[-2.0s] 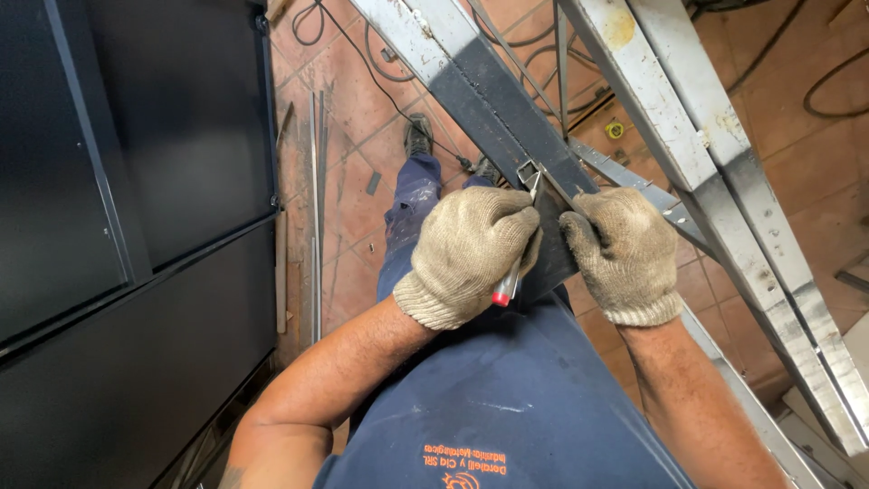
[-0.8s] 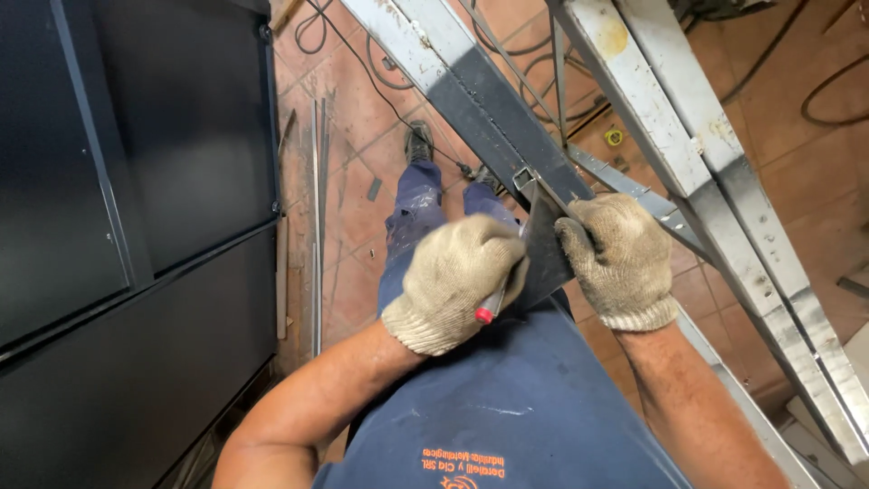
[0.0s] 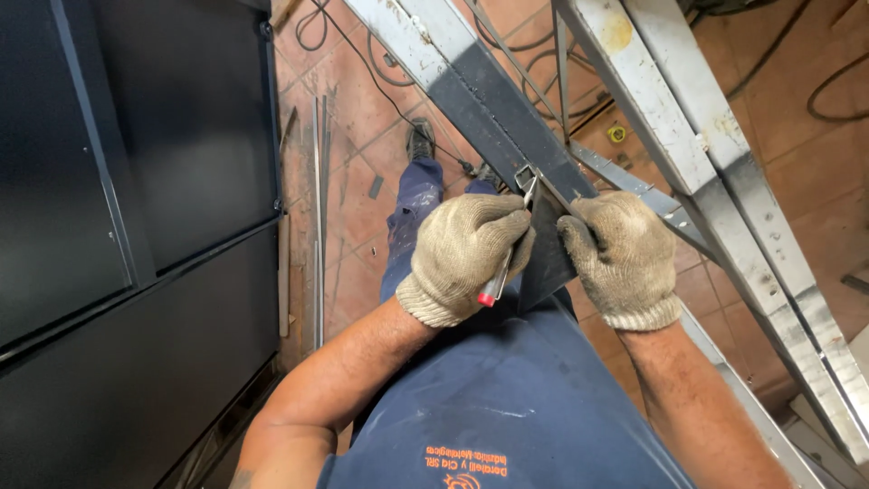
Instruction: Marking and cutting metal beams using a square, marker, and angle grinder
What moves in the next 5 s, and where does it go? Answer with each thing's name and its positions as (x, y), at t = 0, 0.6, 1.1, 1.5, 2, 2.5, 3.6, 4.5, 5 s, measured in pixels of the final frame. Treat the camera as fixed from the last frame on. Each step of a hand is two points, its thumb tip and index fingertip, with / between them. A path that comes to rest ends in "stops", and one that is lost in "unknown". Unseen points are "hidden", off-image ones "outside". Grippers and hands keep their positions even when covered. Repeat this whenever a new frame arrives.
silver marker with red cap: (501, 274) (491, 273) (504, 277) (459, 298) (424, 253) (516, 283) (586, 398) (373, 84) outside
triangular metal square: (546, 250) (544, 235) (548, 250) (544, 253) (604, 224) (627, 249) (618, 350) (438, 87) (457, 65)
left hand: (523, 218)/(501, 243) (521, 239)/(509, 234) (533, 231)/(524, 230) (502, 247)/(494, 236) (473, 237)/(475, 231) (563, 301)/(571, 274) (595, 443)/(583, 413) (370, 109)/(373, 77) outside
right hand: (567, 217)/(567, 213) (566, 222)/(577, 227) (569, 207)/(586, 232) (570, 208)/(574, 219) (644, 205)/(641, 207) (681, 219)/(690, 214) (627, 393)/(629, 389) (470, 20)/(485, 28) (483, 39)/(495, 8)

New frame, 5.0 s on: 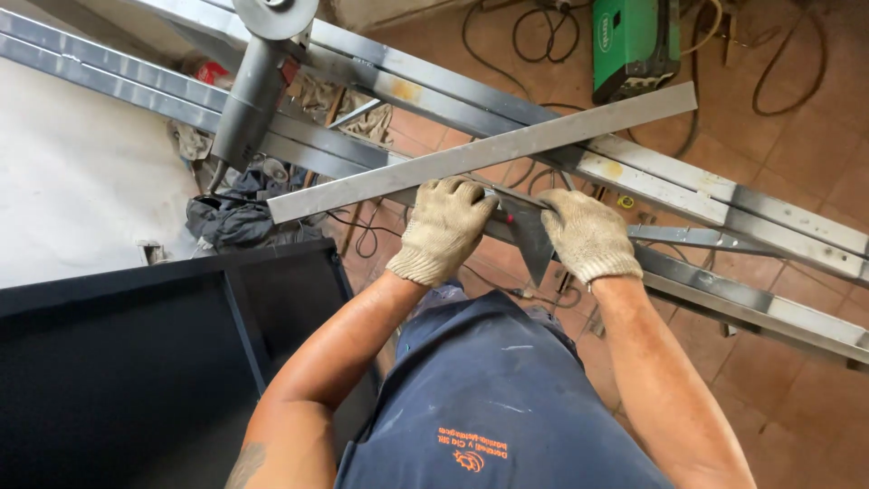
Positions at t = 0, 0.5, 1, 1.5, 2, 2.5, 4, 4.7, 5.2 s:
thin square steel tube: (747, 315) (747, 315) (747, 315) (747, 315) (698, 258) (781, 298) outside outside outside
corded angle grinder: (255, 82) (255, 82) (211, 108) (656, 294) outside outside outside outside outside
left hand: (481, 218)/(491, 203) (349, 156)/(329, 128) (227, 184)/(173, 146) (612, 392)/(606, 302) (853, 412)/outside outside outside outside outside
right hand: (545, 214)/(541, 197) (498, 226)/(500, 195) (403, 291)/(391, 261) (627, 317)/(672, 279) outside outside outside outside outside

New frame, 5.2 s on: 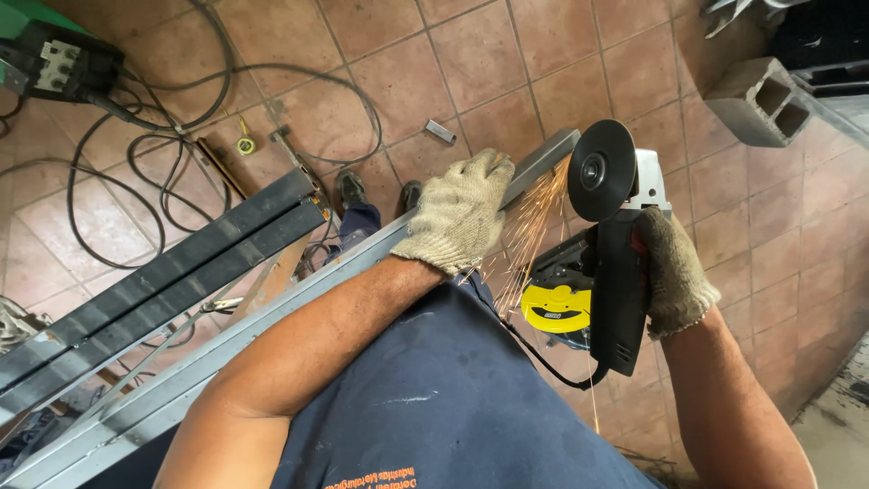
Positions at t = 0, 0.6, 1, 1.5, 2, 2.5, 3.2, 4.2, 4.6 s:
thin square steel tube: (527, 170) (522, 171) (522, 170) (519, 173) (521, 171) (521, 172) (518, 181) (395, 297) (432, 232)
corded angle grinder: (621, 244) (619, 239) (617, 238) (618, 236) (618, 229) (620, 227) (677, 221) (763, 200) (754, 144)
left hand: (500, 216)/(507, 166) (500, 216)/(506, 170) (498, 215)/(503, 170) (497, 213)/(505, 174) (497, 217)/(504, 174) (499, 211)/(506, 171) (503, 214)/(497, 176) (546, 208)/(526, 188) (542, 176)/(513, 166)
right hand: (621, 209)/(609, 203) (614, 209)/(607, 203) (608, 209)/(602, 203) (605, 211)/(602, 205) (605, 208)/(603, 200) (606, 199)/(608, 192) (667, 213)/(631, 209) (778, 186)/(717, 170) (736, 122)/(708, 123)

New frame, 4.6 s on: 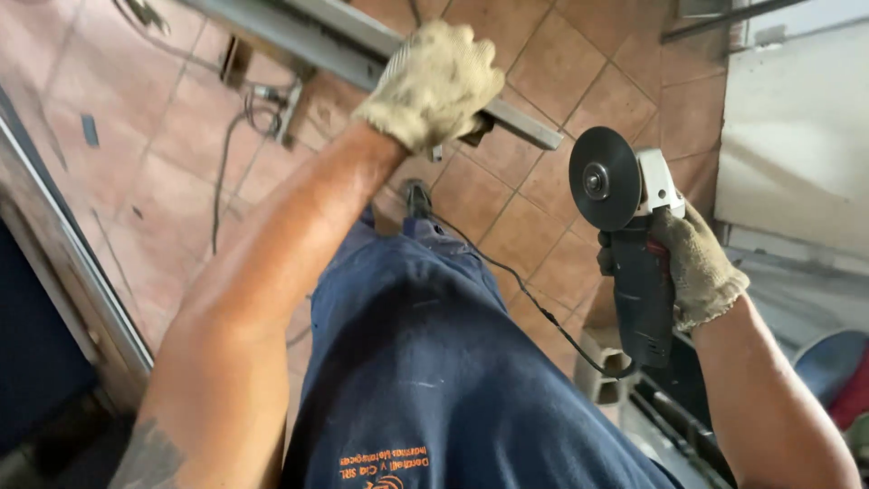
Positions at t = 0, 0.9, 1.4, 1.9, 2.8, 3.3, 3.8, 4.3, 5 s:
thin square steel tube: (373, 38) (508, 119) stops
corded angle grinder: (635, 244) (634, 226) (635, 226) (635, 224) (632, 220) (632, 221) (629, 216) (627, 215) (627, 207)
left hand: (492, 124)/(484, 86) (483, 119)/(473, 91) (490, 123)/(470, 91) (489, 123)/(469, 90) (495, 124)/(473, 90) (488, 120)/(469, 96) (484, 118)/(467, 97) (476, 109)/(470, 96) (484, 117)/(471, 94)
right hand: (645, 206)/(623, 205) (642, 183)/(612, 191) (640, 184)/(611, 191) (641, 193)/(614, 185) (640, 196)/(611, 187) (632, 185)/(607, 188) (619, 194)/(601, 180) (627, 194)/(606, 199) (616, 183)/(595, 186)

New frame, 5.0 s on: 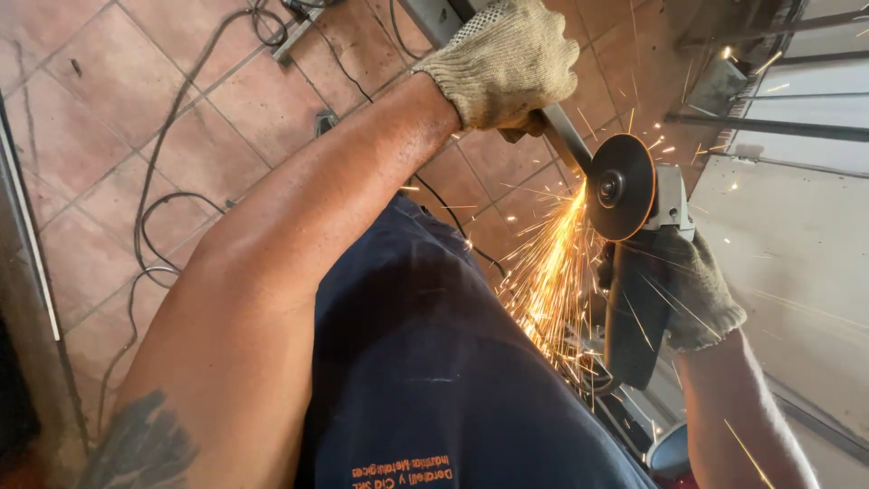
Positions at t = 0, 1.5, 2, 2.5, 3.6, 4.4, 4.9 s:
thin square steel tube: (561, 128) outside outside outside (588, 138) outside outside
corded angle grinder: (641, 255) (648, 305) (575, 294) (630, 179) (577, 282) (484, 302) (486, 298)
left hand: (535, 116)/(533, 88) outside outside outside (550, 134)/(593, 127) (549, 132)/(592, 127) (543, 134)/(586, 124)
right hand: (643, 229)/(616, 225) (709, 331)/(639, 259) (634, 332)/(604, 262) (692, 195)/(641, 154) (609, 277)/(593, 261) (499, 278)/(487, 267) (490, 275)/(476, 264)

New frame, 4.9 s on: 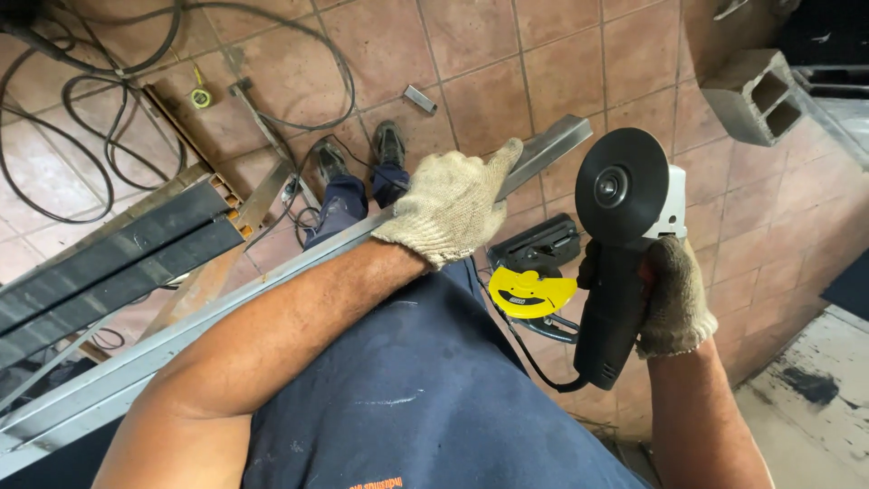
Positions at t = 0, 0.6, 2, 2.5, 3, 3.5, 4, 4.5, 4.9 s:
corded angle grinder: (622, 255) (622, 247) (638, 250) (623, 251) (620, 249) (620, 241) (620, 239) (618, 235) (623, 232)
left hand: (501, 208)/(508, 147) (504, 208)/(513, 147) (505, 203)/(514, 155) (503, 205)/(515, 154) (521, 207)/(516, 153) (505, 208)/(516, 152) (508, 210)/(516, 153) (513, 211)/(517, 152) (506, 207)/(518, 152)
right hand: (603, 243)/(584, 239) (600, 242)/(581, 239) (680, 231)/(630, 228) (644, 230)/(624, 209) (642, 225)/(616, 224) (635, 226)/(602, 216) (638, 233)/(601, 227) (636, 224)/(607, 215) (639, 214)/(606, 212)

